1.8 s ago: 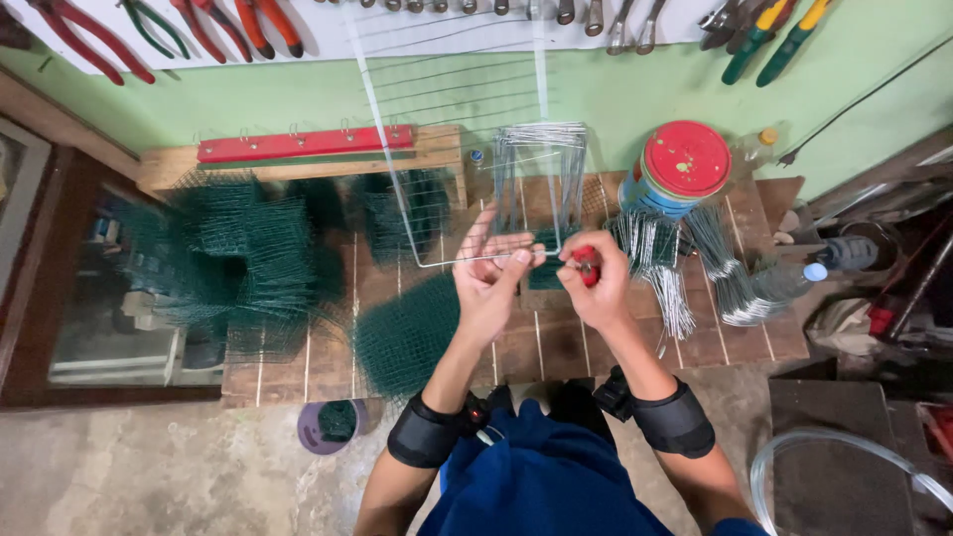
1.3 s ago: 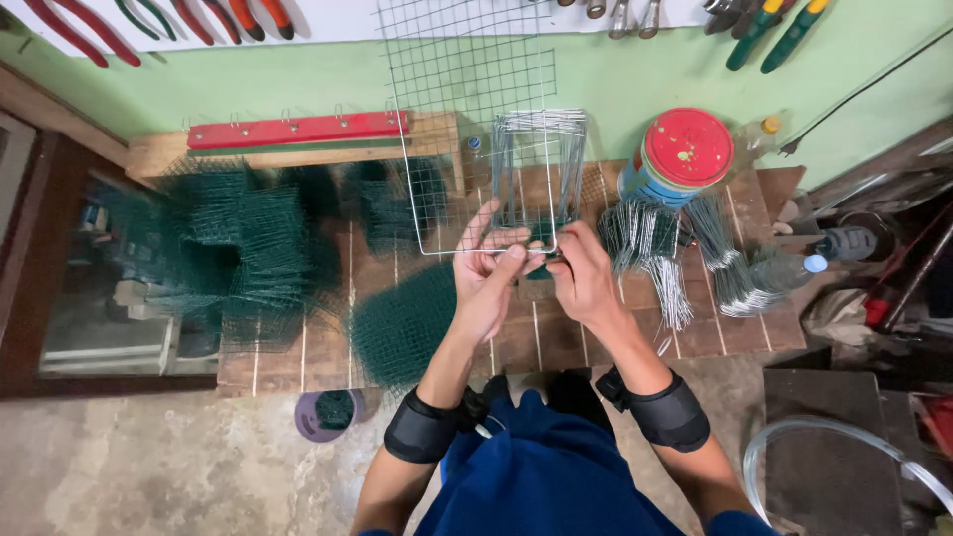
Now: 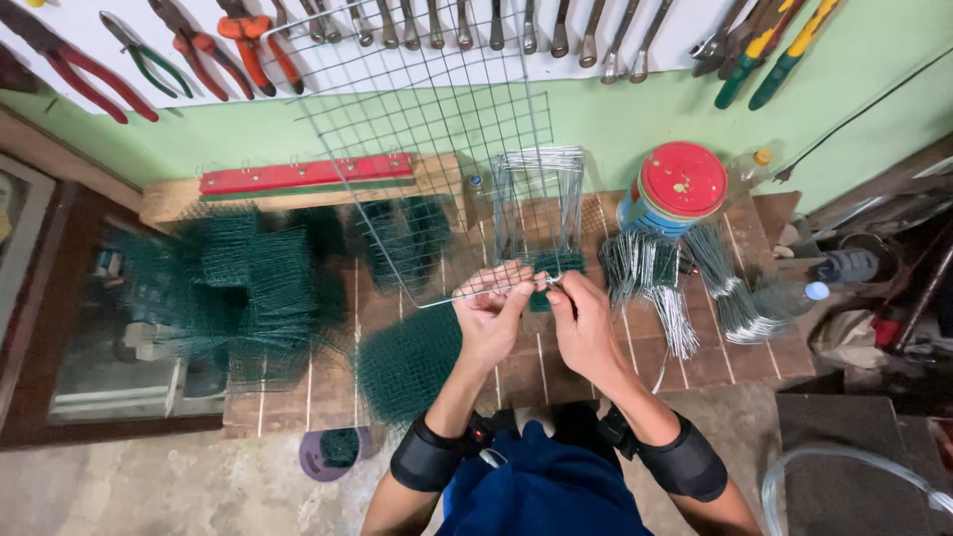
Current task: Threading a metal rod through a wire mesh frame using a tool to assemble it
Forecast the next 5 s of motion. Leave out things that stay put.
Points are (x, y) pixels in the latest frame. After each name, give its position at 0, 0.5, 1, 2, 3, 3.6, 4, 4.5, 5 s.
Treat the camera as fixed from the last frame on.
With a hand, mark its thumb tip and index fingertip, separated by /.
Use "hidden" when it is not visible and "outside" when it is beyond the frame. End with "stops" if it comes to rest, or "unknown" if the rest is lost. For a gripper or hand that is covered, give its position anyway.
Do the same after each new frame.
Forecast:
rectangular metal frame with green wire mesh: (439, 149) (405, 209) (474, 149) (468, 155) (468, 156) (467, 186) (488, 193) (516, 294) (462, 156)
small red-handled pliers: (554, 286) (545, 281) (585, 305) (576, 283) (555, 310) (557, 316) (552, 316) (549, 329) (576, 306)
left hand: (527, 284)/(521, 267) (520, 275)/(520, 262) (522, 271)/(512, 241) (533, 275)/(526, 247) (537, 283)/(535, 263) (541, 286)/(540, 272) (539, 286)/(542, 274) (537, 293)/(543, 279) (520, 279)/(516, 257)
right hand: (549, 290)/(551, 287) (544, 287)/(539, 293) (556, 283)/(563, 273) (578, 289)/(562, 296) (564, 295)/(553, 317) (563, 296)/(560, 326) (562, 297)/(554, 325) (559, 299)/(551, 331) (553, 305)/(550, 298)

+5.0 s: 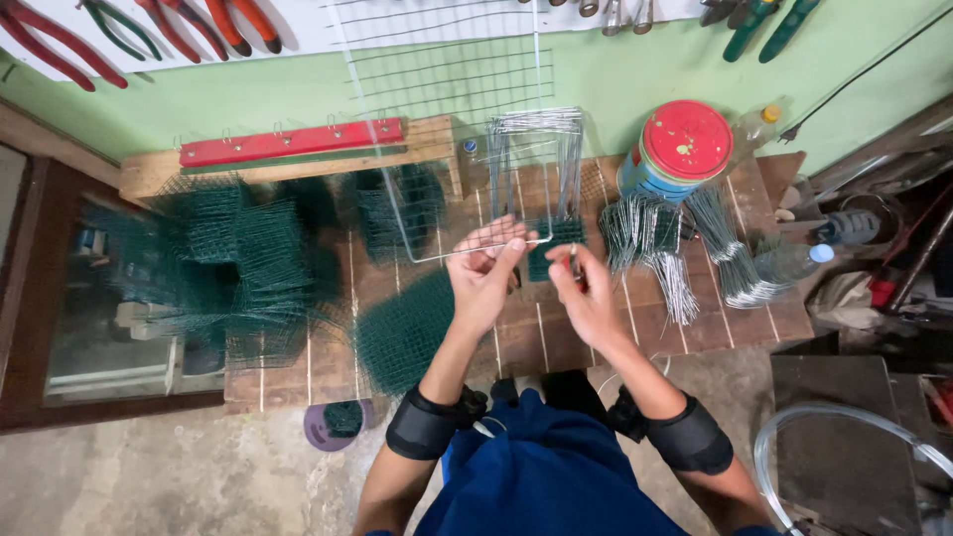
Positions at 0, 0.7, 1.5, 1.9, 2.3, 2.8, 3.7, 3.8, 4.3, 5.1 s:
rectangular metal frame with green wire mesh: (454, 112) (526, 108) (573, 98) (554, 96) (572, 99) (568, 82) (587, 104) stops
small red-handled pliers: (576, 268) (610, 233) (626, 242) (643, 234) (656, 237) (650, 236) (662, 229) (659, 232) (644, 243) (644, 244)
left hand: (518, 242)/(514, 219) (516, 247)/(409, 215) (570, 241)/(562, 220) (591, 239)/(584, 201) (598, 241)/(596, 201) (597, 230)/(593, 214) (599, 246)/(587, 200) (595, 246)/(582, 202) (584, 233)/(569, 205) (585, 230)/(574, 202)
right hand: (552, 267)/(549, 261) (583, 222)/(572, 234) (595, 233)/(587, 240) (614, 226)/(608, 236) (624, 226)/(618, 234) (620, 222)/(623, 242) (638, 219)/(630, 228) (634, 222)/(627, 231) (618, 229)/(613, 235) (618, 231)/(616, 239)

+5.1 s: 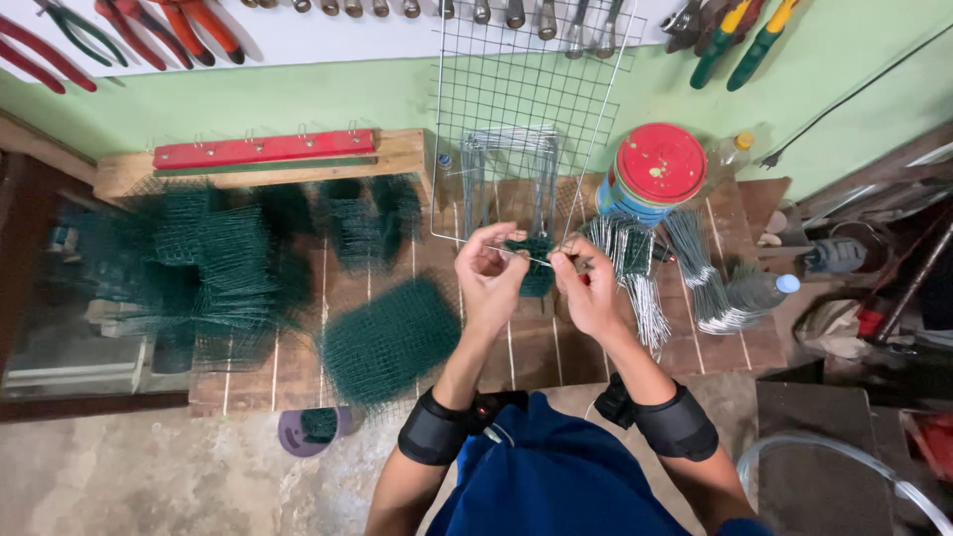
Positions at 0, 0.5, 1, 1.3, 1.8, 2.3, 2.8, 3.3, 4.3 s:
rectangular metal frame with green wire mesh: (524, 127) (508, 127) (479, 125) (474, 124) (458, 118) (467, 116) (483, 118) (499, 127) (510, 123)
small red-handled pliers: (582, 270) (590, 255) (566, 254) (557, 255) (542, 259) (536, 265) (539, 268) (560, 274) (576, 267)
left hand: (524, 253)/(512, 225) (514, 272)/(506, 226) (477, 265)/(474, 221) (471, 261)/(466, 216) (459, 252)/(445, 215) (461, 245)/(454, 219) (461, 251)/(461, 225) (476, 264)/(471, 227) (492, 257)/(486, 227)
right hand: (557, 256)/(557, 263) (565, 245)/(563, 254) (539, 243)/(536, 249) (533, 241)/(530, 247) (517, 242)/(513, 247) (512, 245)/(510, 252) (518, 253)/(516, 259) (538, 258)/(536, 264) (555, 247)/(553, 252)

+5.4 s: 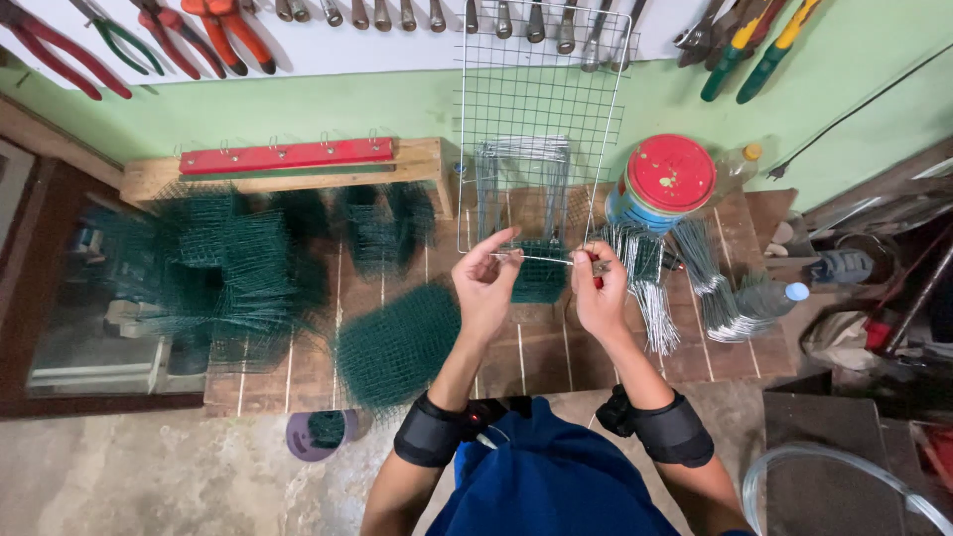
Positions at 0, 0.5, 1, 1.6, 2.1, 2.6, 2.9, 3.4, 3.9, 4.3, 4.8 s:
rectangular metal frame with green wire mesh: (539, 127) (548, 127) (544, 128) (552, 129) (552, 127) (546, 126) (535, 135) (512, 125) (493, 128) (497, 124) (504, 118)
small red-handled pliers: (599, 272) (619, 261) (624, 263) (619, 268) (624, 266) (621, 262) (610, 266) (594, 257) (581, 257) (580, 259) (574, 263)
left hand: (518, 255)/(513, 231) (523, 265)/(508, 220) (523, 269)/(510, 225) (524, 256)/(505, 222) (520, 256)/(515, 224) (512, 255)/(507, 226) (510, 254)/(502, 237) (465, 255)/(477, 225) (454, 268)/(458, 223) (453, 267)/(450, 221) (450, 248)/(451, 222)
right hand: (579, 253)/(576, 258) (597, 247)/(591, 255) (600, 247)/(594, 252) (596, 251)/(594, 256) (600, 248)/(599, 253) (599, 247)/(594, 254) (586, 251)/(584, 257) (570, 242)/(567, 249) (558, 245)/(555, 249) stops

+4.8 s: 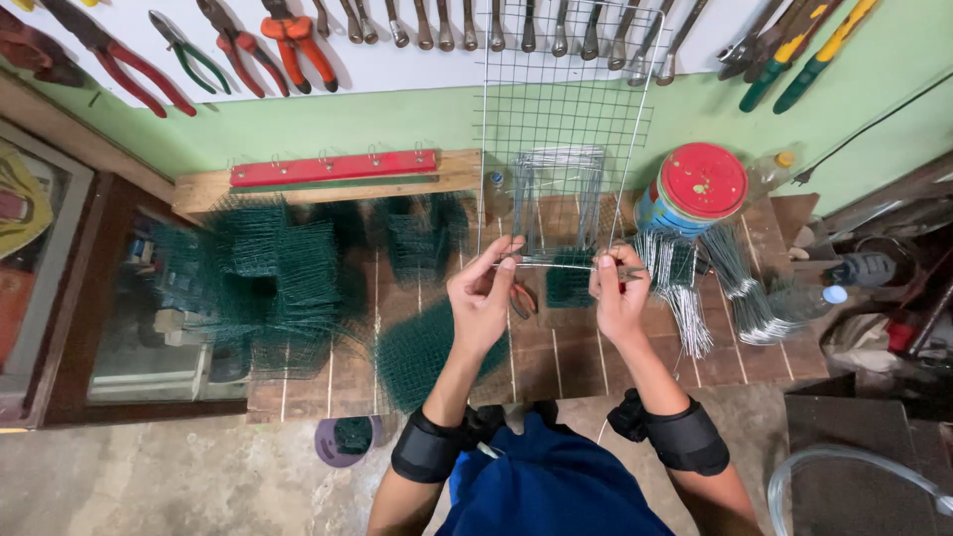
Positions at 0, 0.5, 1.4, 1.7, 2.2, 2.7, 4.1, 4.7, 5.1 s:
rectangular metal frame with green wire mesh: (561, 137) (556, 140) (571, 138) (578, 133) (584, 125) (574, 124) (591, 117) stops
small red-handled pliers: (627, 275) (630, 276) (651, 267) (660, 260) (650, 265) (647, 268) (664, 263) stops
left hand: (509, 262)/(508, 237) (512, 262)/(512, 238) (525, 272)/(529, 233) (531, 278)/(539, 232) (524, 261)/(536, 242) (516, 258)/(528, 241) (523, 252)/(532, 233) (517, 251)/(525, 232) (527, 257)/(535, 237)
right hand: (605, 257)/(603, 261) (608, 258)/(605, 263) (626, 252)/(624, 256) (639, 244)/(634, 252) (627, 247)/(625, 252) (625, 251)/(624, 255) (643, 243)/(640, 248) stops

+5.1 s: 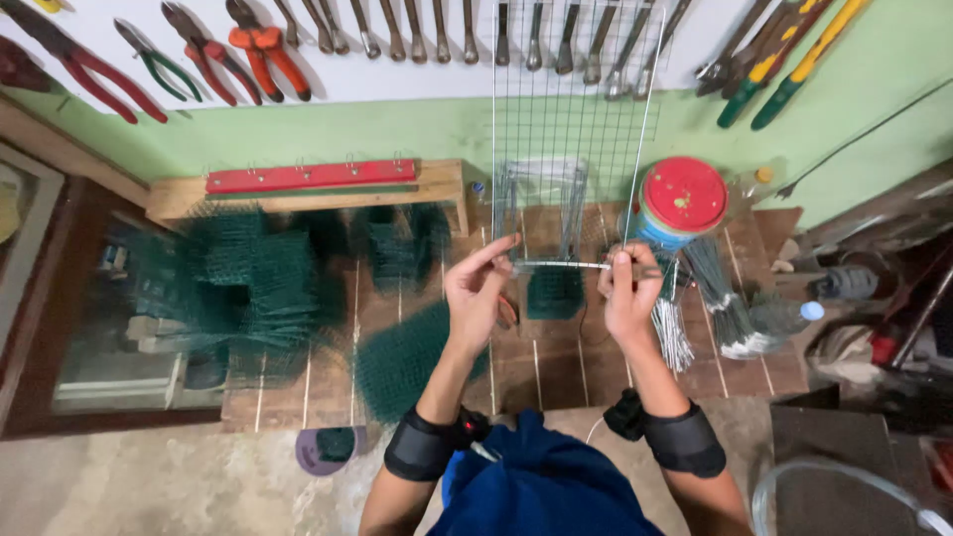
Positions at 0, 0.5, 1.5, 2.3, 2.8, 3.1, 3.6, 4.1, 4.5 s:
rectangular metal frame with green wire mesh: (570, 131) (564, 141) (581, 145) (585, 151) (553, 168) (504, 192) (489, 206) (488, 216) (477, 206)
small red-handled pliers: (642, 272) (637, 278) (653, 280) (678, 273) (678, 254) (645, 280) (628, 293) (622, 293) (617, 277)
left hand: (506, 263)/(513, 243) (514, 268)/(505, 240) (535, 271)/(526, 243) (528, 251)/(486, 204) (529, 258)/(517, 226) (540, 266)/(516, 249) (533, 270)/(507, 261) (549, 274)/(522, 239) (547, 261)/(520, 231)
right hand: (621, 253)/(616, 260) (615, 262)/(612, 265) (631, 263)/(624, 265) (653, 258)/(650, 262) (679, 247)/(670, 225) (618, 275)/(658, 226) (589, 283)/(593, 266) (589, 276)/(596, 267) (588, 259)/(588, 263)

